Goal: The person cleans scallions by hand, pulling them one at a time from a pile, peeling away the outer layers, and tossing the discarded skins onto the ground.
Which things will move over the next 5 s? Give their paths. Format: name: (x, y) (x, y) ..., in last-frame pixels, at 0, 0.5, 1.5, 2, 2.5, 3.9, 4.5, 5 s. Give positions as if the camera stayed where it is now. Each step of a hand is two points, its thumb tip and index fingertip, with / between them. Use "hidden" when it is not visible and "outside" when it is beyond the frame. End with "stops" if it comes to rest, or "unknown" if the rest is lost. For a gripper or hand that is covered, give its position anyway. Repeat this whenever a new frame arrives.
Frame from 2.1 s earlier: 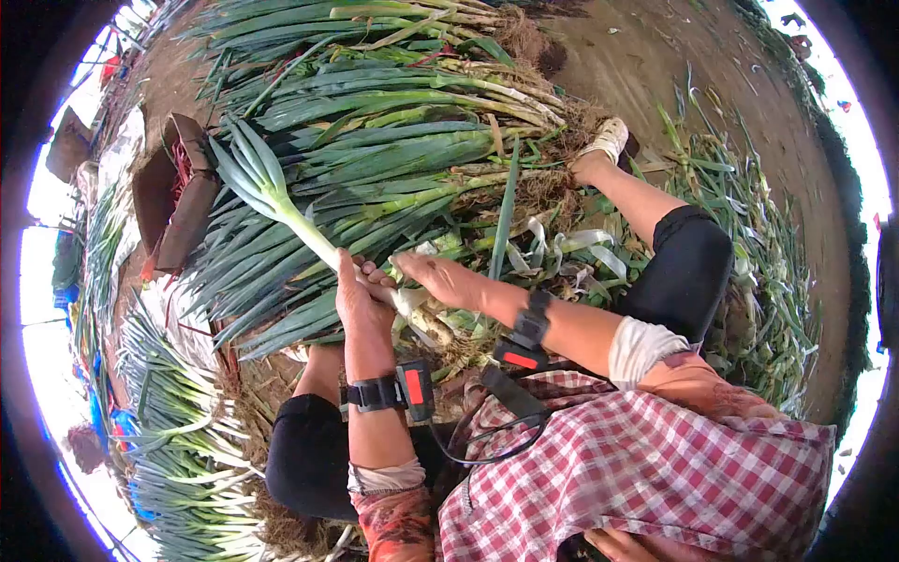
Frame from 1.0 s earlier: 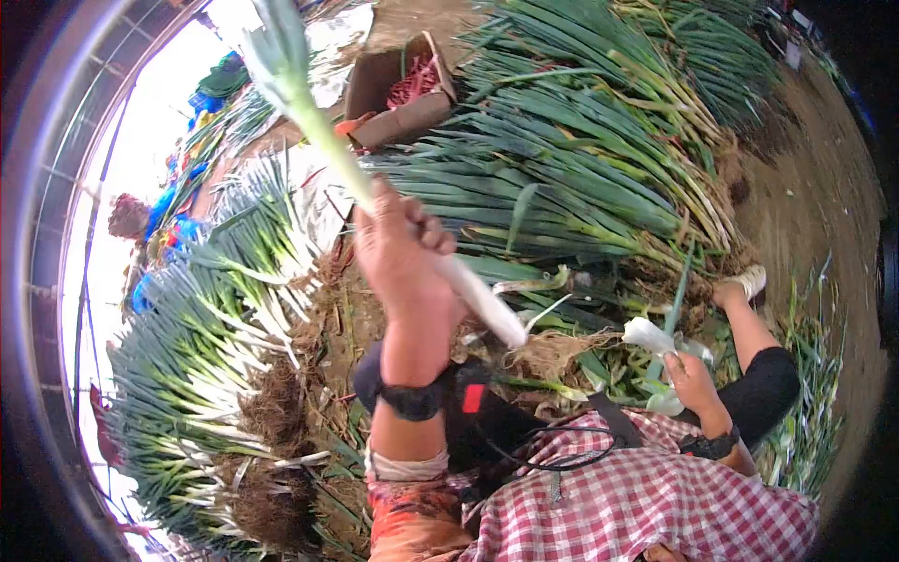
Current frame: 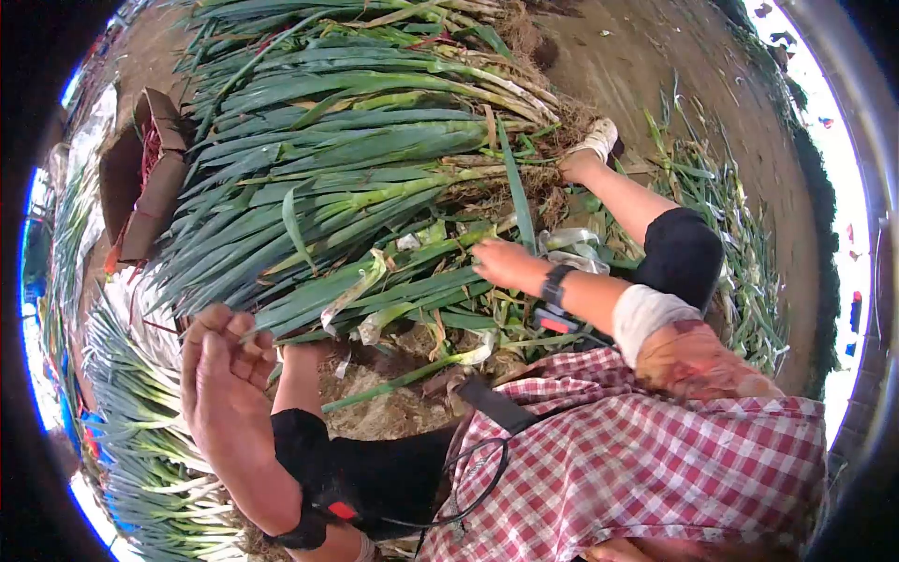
scallion: (438, 253) (428, 264) (265, 213) (351, 224) (373, 195) (362, 216) (371, 209) (371, 201)
left hand: (202, 337)/(218, 308) (302, 311)/(311, 297) (227, 171)/(248, 171) (338, 224)/(349, 222) (362, 224)/(402, 231) (361, 225)/(369, 232) (401, 225)/(392, 235) (397, 256)/(403, 283)
right hand: (478, 271)/(482, 258) (459, 264)/(460, 247) (517, 255)/(515, 242) (464, 308)/(471, 288) (497, 268)/(474, 298) (480, 302)/(490, 287) (487, 295)/(499, 277) (489, 284)/(498, 269)

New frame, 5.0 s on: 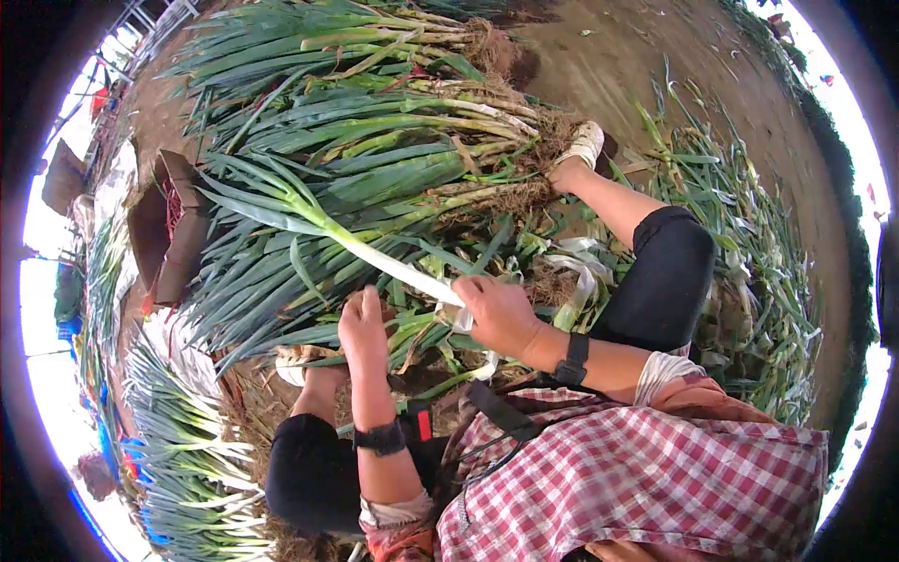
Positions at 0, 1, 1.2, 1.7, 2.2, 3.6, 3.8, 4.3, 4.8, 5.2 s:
scallion: (351, 243) (346, 262) (345, 266) (356, 251) (325, 280) (177, 471) hidden hidden hidden hidden
scallion: hidden hidden hidden hidden hidden (423, 327) (450, 315) (431, 323) (350, 331) (345, 258)
left hand: (378, 288)/(389, 310) (376, 288)/(391, 291) (384, 295)/(398, 298) (382, 289)/(389, 291) (322, 275)/(337, 267) (159, 483)/(160, 475) (133, 445)/(129, 421) (241, 333)/(244, 320) (350, 339)/(358, 347) (320, 263)/(333, 261)
right hand: (458, 305)/(465, 292) (446, 332)/(451, 305) (447, 334)/(452, 312) (462, 305)/(456, 287) (568, 326)/(545, 302) (517, 327)/(522, 311) (499, 313)/(510, 299) (466, 319)/(470, 307) (419, 351)/(426, 343) (458, 323)/(463, 305)

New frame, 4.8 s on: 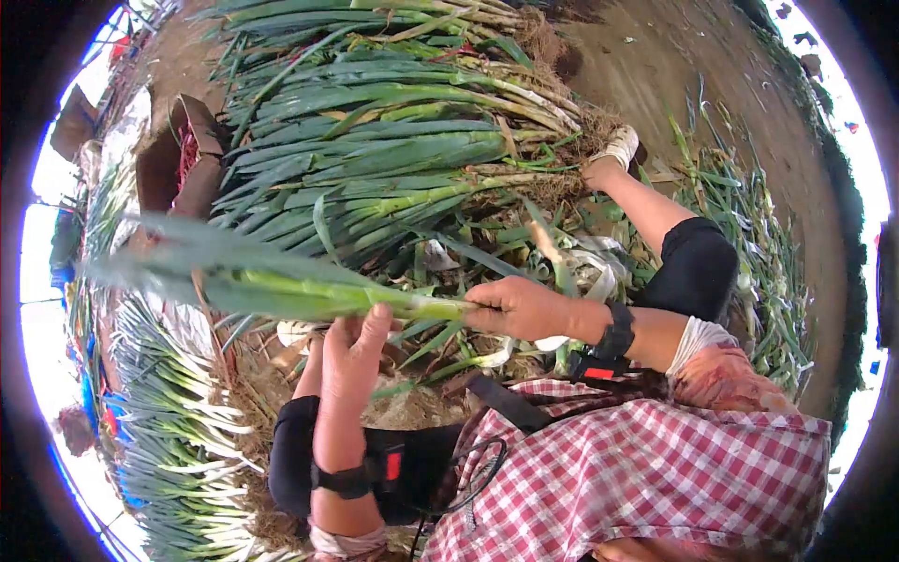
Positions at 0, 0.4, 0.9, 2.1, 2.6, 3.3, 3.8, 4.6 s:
scallion: (379, 299) (377, 222) (394, 213) (401, 206) (404, 195) (341, 241) (286, 260) (138, 449)
left hand: (390, 306)/(391, 316) (352, 223)/(366, 223) (382, 216)/(408, 227) (377, 215)/(397, 206) (375, 200)/(380, 207) (340, 227)/(361, 237) (257, 240)/(278, 239) (95, 448)/(105, 439)
right hand: (465, 326)/(467, 319) (495, 303)/(500, 285) (511, 294)/(494, 324) (521, 281)/(504, 315) (516, 281)/(506, 305) (457, 311)/(460, 291) (477, 314)/(471, 325) (522, 292)/(541, 297)

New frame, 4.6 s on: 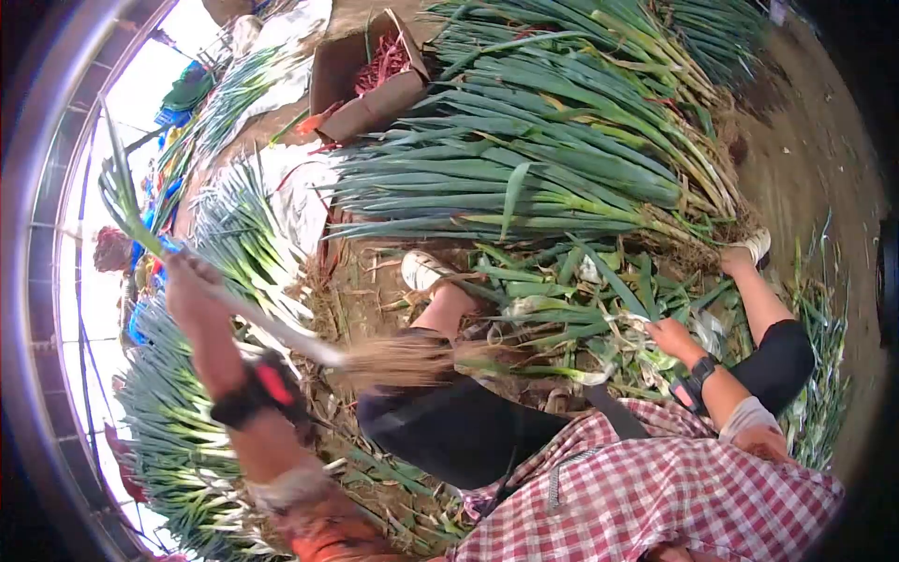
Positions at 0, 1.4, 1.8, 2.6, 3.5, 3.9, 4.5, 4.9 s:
scallion: (597, 225) (644, 218) (582, 284) (566, 198) (608, 202) (618, 192) (603, 195) (620, 194)
left hand: (165, 253)/(185, 252) (581, 262)/(567, 252) (562, 282)/(563, 281) (579, 238)/(589, 247) (593, 187)/(602, 187) (630, 352)/(633, 354) (599, 187)/(598, 196) (645, 229)/(640, 231)
right hand: (646, 323)/(654, 336) (664, 242)/(670, 230) (606, 304)/(615, 293) (631, 294)/(621, 302) (678, 306)/(659, 322) (685, 292)/(666, 310) (668, 300)/(647, 319) (675, 293)/(666, 307)

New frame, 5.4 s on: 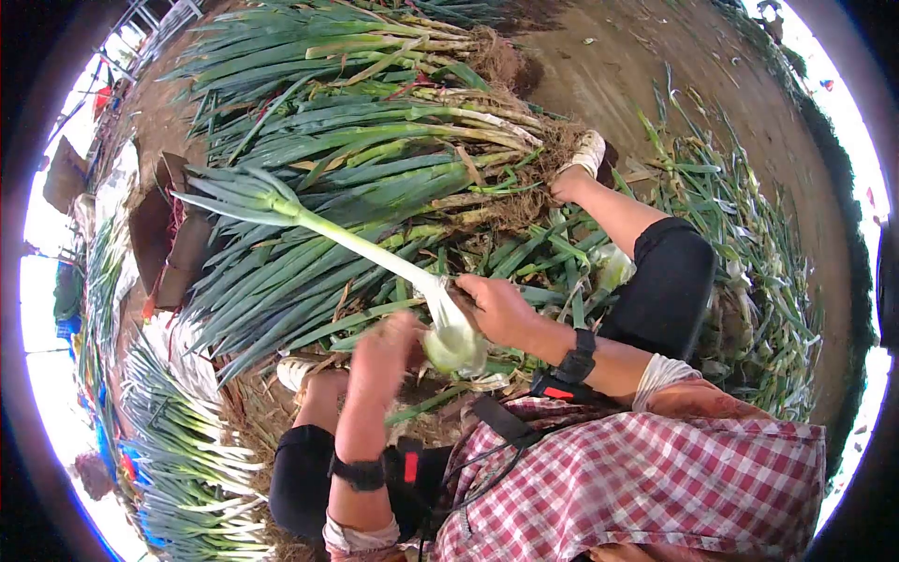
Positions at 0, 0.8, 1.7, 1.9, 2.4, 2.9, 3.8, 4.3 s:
scallion: (351, 242) (318, 278) (255, 344) (177, 441) hidden hidden hidden hidden
scallion: hidden hidden hidden hidden (408, 235) (408, 235) (348, 344) (357, 276)
white scallion skin: hidden hidden (496, 321) (488, 328) (465, 325) hidden hidden hidden
left hand: (406, 313)/(420, 336) (324, 275)/(342, 281) (272, 339)/(277, 341) (172, 434)/(174, 423) (125, 489)/(116, 461) (254, 345)/(264, 332) (297, 339)/(299, 322) (325, 278)/(337, 283)
right hand: (451, 301)/(460, 297) (412, 334)/(406, 338) (514, 333)/(530, 346) (501, 339)/(520, 350) (480, 346)/(500, 353) (436, 249)/(440, 231) (404, 389)/(408, 356) (454, 340)/(463, 328)

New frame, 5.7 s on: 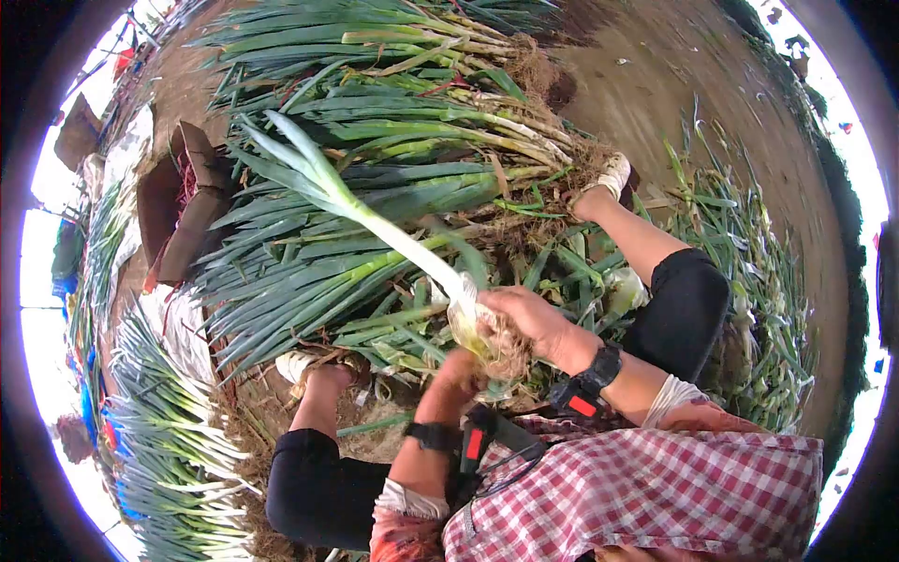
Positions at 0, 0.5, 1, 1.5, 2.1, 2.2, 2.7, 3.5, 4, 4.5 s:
scallion: (374, 222) (359, 278) (353, 286) (349, 265) (392, 288) (408, 294) (402, 315) (400, 308) (318, 299) (336, 293)
long green scallion leaf: hidden hidden hidden hidden hidden hidden hidden (336, 252) (635, 228) hidden
left hand: (487, 347)/(494, 344) (348, 274)/(370, 275) (360, 268)/(359, 280) (355, 242)/(352, 254) (422, 292)/(419, 295) (442, 307)/(441, 305) (354, 289)/(364, 278) (361, 278)/(363, 272) (271, 294)/(276, 286) (295, 293)/(295, 281)
right hand: (484, 294)/(476, 312) (457, 357)/(464, 336) (412, 339)/(431, 337) (513, 376)/(527, 373) (450, 287)/(454, 289) (409, 288)/(417, 298) (382, 316)/(383, 306) (389, 318)/(389, 306) (629, 208)/(632, 218) (361, 323)/(365, 304)

